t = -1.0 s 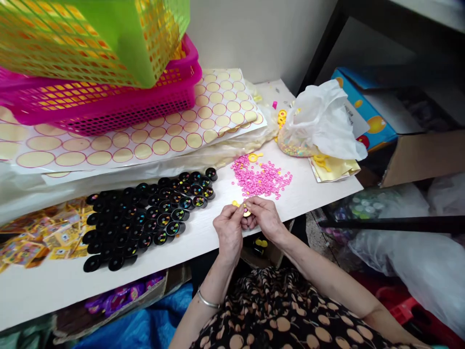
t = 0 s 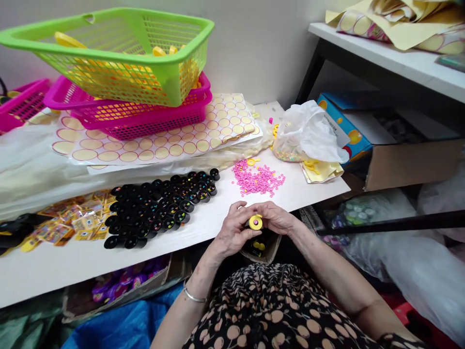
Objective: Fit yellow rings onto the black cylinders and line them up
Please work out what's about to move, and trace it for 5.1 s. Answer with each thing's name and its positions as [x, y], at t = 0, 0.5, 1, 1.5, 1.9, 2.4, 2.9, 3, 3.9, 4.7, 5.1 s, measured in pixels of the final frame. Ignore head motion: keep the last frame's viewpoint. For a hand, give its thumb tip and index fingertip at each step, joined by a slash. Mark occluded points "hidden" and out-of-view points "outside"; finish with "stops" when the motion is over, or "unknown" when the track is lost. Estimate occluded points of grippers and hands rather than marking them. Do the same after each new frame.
yellow ring with tab: [256, 222] [261, 233] [265, 245] [256, 241] hidden hidden hidden hidden hidden hidden hidden
black cylinder: [249, 224] [257, 235] hidden hidden hidden hidden hidden hidden hidden hidden hidden
black cylinder: [203, 196] [203, 196] [203, 196] [203, 196] [202, 193] [205, 197] [246, 206] stops
left hand: [262, 234]/[263, 217] [263, 240]/[269, 233] [266, 250]/[272, 248] [234, 227]/[235, 220] [207, 196]/[200, 195] [209, 200]/[206, 199] [252, 209]/[247, 199] [254, 210]/[246, 195] [250, 210]/[252, 204] stops
right hand: [257, 211]/[244, 215] [264, 244]/[248, 225] [266, 254]/[253, 242] [258, 247]/[254, 243] [260, 249]/[256, 247] [272, 197]/[269, 201] [269, 199]/[265, 201] [270, 197]/[266, 200] [250, 202]/[248, 208] stops

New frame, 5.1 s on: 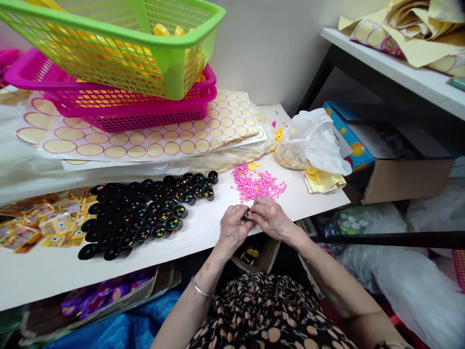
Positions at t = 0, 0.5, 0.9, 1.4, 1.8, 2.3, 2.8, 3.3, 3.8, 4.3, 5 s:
black cylinder: [246, 215] [249, 215] [250, 216] [250, 216] [250, 216] [250, 218] [251, 222] [252, 223] [251, 220] [256, 235] [261, 244]
yellow ring with tab: [252, 166] [253, 165] [259, 160] [249, 236] [252, 216] [252, 214] [251, 217] [253, 218] [252, 215] [258, 230] [265, 244]
left hand: [252, 219]/[252, 214] [255, 221]/[251, 211] [256, 222]/[248, 204] [250, 227]/[251, 238] [242, 212]/[243, 218] [249, 210]/[252, 211] [250, 209]/[252, 209] [250, 209]/[252, 210] [251, 217]/[248, 206] [259, 234]/[265, 227] [265, 248]/[271, 236]
right hand: [251, 213]/[252, 218] [253, 168]/[253, 166] [262, 163]/[260, 166] [252, 241]/[246, 231] [252, 224]/[251, 217] [250, 220]/[249, 215] [254, 207]/[250, 212] [251, 207]/[250, 212] [260, 224]/[258, 220] [261, 246]/[259, 225] [264, 255]/[255, 232]

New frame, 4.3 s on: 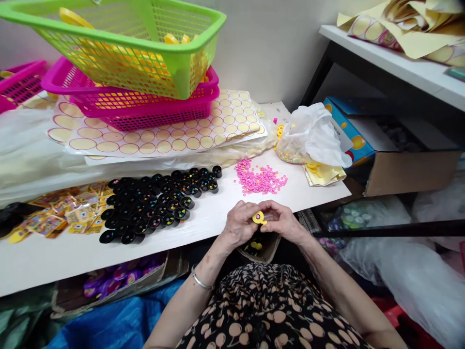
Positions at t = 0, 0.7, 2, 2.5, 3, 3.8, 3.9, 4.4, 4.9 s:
black cylinder: [256, 222] [261, 230] [265, 228] [261, 229] hidden hidden hidden hidden hidden
yellow ring with tab: [259, 217] [264, 229] [268, 234] [262, 233] hidden hidden hidden hidden hidden
black cylinder: [213, 185] [213, 185] [213, 185] [213, 185] [212, 185] [238, 199] [243, 202] [256, 207] [258, 207]
left hand: [260, 221]/[265, 216] [265, 233]/[270, 222] [275, 242]/[273, 215] [268, 237]/[267, 222] [218, 191]/[214, 191] [242, 202]/[235, 192] [247, 206]/[241, 195] [259, 211]/[255, 199] [263, 212]/[263, 204]
right hand: [261, 231]/[260, 213] [263, 238]/[255, 219] [262, 243]/[264, 217] [262, 235]/[260, 220] [259, 252]/[255, 250] [278, 194]/[274, 197] [278, 195]/[274, 198] [277, 198]/[275, 200] [267, 204]/[264, 208]

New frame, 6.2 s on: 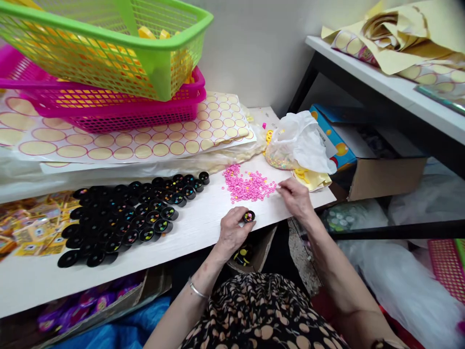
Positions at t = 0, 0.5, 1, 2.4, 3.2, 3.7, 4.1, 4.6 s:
yellow ring with tab: hidden [297, 172] [269, 202] [252, 215] [250, 218] [253, 211] stops
left hand: [252, 221]/[251, 214] [251, 221]/[250, 213] [245, 222]/[240, 210] [251, 211]/[253, 212] [249, 209]/[249, 210] [250, 208]/[251, 212] [250, 209]/[249, 213] [255, 206]/[247, 213]
right hand: [278, 188]/[276, 187] [302, 174]/[299, 174] [276, 207]/[271, 203] [252, 220]/[253, 216] [252, 208]/[249, 213] [249, 211]/[247, 213] [245, 216]/[249, 214] [246, 217]/[252, 213]

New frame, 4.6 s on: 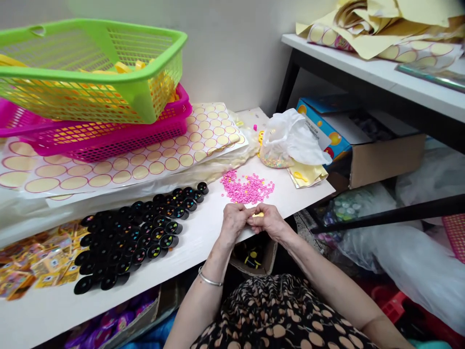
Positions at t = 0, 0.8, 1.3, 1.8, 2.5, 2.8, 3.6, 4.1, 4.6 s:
black cylinder: hidden [252, 227] [263, 249] hidden hidden hidden hidden hidden hidden
yellow ring with tab: [257, 214] [253, 222] [267, 247] [267, 250] [260, 250] [259, 255] hidden hidden hidden
black cylinder: [166, 240] [166, 240] [166, 240] [166, 240] [166, 240] [166, 240] [172, 243] [217, 233] [234, 225]
left hand: [256, 210]/[250, 218] [263, 230]/[258, 223] [267, 248]/[271, 247] [270, 253]/[272, 254] [267, 255]/[267, 255] [260, 262]/[266, 255] [179, 244]/[171, 243] [220, 236]/[216, 229] [238, 229]/[232, 219]
right hand: [247, 222]/[254, 217] [265, 220]/[260, 219] [274, 261]/[262, 236] [266, 264]/[257, 244] [257, 260]/[251, 245] [259, 268]/[249, 251] [259, 248]/[259, 251] [265, 203]/[263, 205] [261, 208]/[260, 210]

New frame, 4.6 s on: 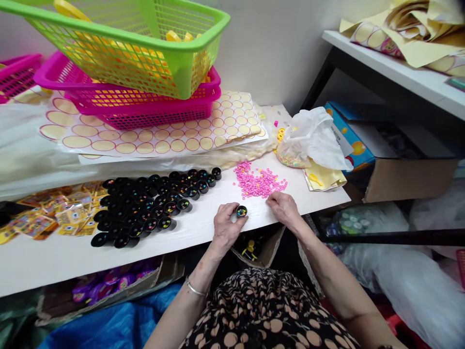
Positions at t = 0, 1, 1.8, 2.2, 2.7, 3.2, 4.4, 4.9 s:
yellow ring with tab: [314, 177] [314, 177] [314, 177] [296, 191] [263, 216] [246, 228] [246, 210] [245, 212]
left hand: [244, 216]/[241, 206] [245, 218]/[246, 209] [243, 217]/[243, 208] [246, 216]/[243, 206] [237, 221]/[237, 215] [243, 219]/[244, 224] [242, 208]/[246, 210] [242, 207]/[245, 209]
right hand: [270, 201]/[268, 203] [246, 212]/[245, 216] [246, 211]/[243, 214] [310, 179]/[309, 177] [267, 213]/[263, 203] [245, 234]/[240, 226] [243, 216]/[242, 212] [247, 205]/[241, 208]

